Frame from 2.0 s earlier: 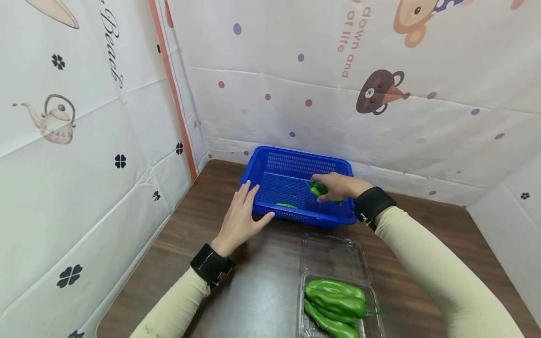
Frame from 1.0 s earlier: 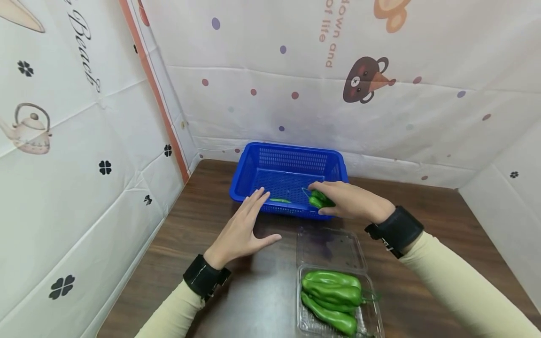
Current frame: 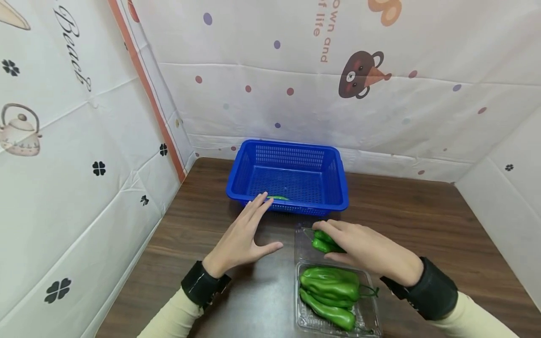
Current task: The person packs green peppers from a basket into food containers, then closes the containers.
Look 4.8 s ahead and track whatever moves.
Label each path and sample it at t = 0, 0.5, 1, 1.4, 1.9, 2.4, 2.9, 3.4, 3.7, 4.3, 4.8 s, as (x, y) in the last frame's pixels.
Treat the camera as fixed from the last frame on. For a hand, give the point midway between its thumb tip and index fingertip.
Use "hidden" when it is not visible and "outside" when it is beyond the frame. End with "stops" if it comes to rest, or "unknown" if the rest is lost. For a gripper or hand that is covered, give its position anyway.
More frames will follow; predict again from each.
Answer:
green pepper: (326, 243) (329, 270) (326, 297) (322, 310) (319, 312) (319, 312) (326, 317) stops
left hand: (278, 224) (280, 230) (292, 259) (301, 277) unknown
right hand: (321, 247) (324, 275) (321, 297) (320, 312) (317, 314) (320, 311) (317, 282) (309, 211) (296, 190) (277, 191) (276, 200)

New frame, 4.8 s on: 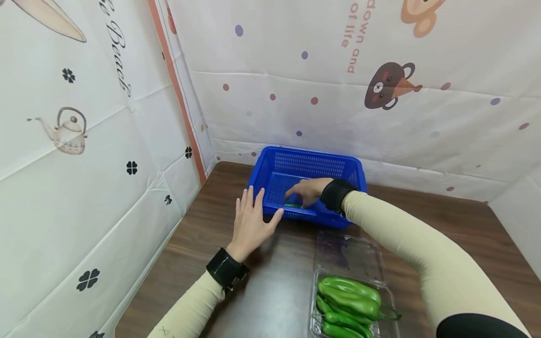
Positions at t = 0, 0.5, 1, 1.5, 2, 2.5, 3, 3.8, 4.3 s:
green pepper: (293, 205) (293, 205) (296, 205) (298, 205) (301, 205) (312, 200) (322, 194) (335, 207) (338, 232)
right hand: (295, 207) (297, 207) (299, 210) (302, 211) (304, 211) (307, 206) (316, 200) (328, 213) (334, 237)

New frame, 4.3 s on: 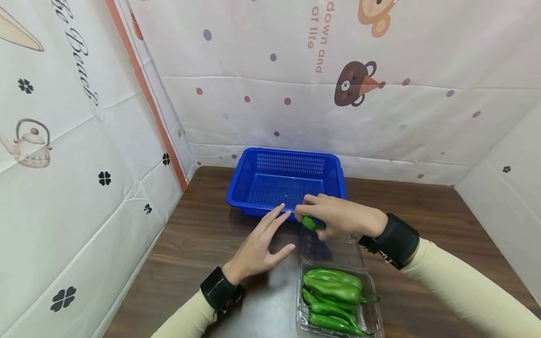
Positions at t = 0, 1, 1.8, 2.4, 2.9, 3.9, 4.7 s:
green pepper: (314, 225) (328, 262) (329, 275) (330, 279) (358, 282) stops
left hand: (293, 232) (296, 243) (294, 242) (295, 243) (297, 238) (306, 248) (306, 252)
right hand: (311, 230) (326, 269) (324, 281) (326, 282) (337, 262) (364, 257) (371, 255)

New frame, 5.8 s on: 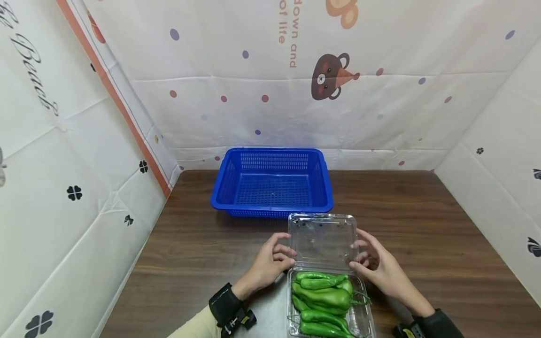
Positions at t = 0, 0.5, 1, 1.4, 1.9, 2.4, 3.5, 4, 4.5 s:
left hand: (295, 252) (294, 250) (292, 241) (290, 239) (287, 239) (287, 251) (289, 294) (288, 297) unknown
right hand: (357, 249) (361, 247) (364, 245) (366, 246) (375, 251) (374, 269) (358, 314) (350, 322) unknown

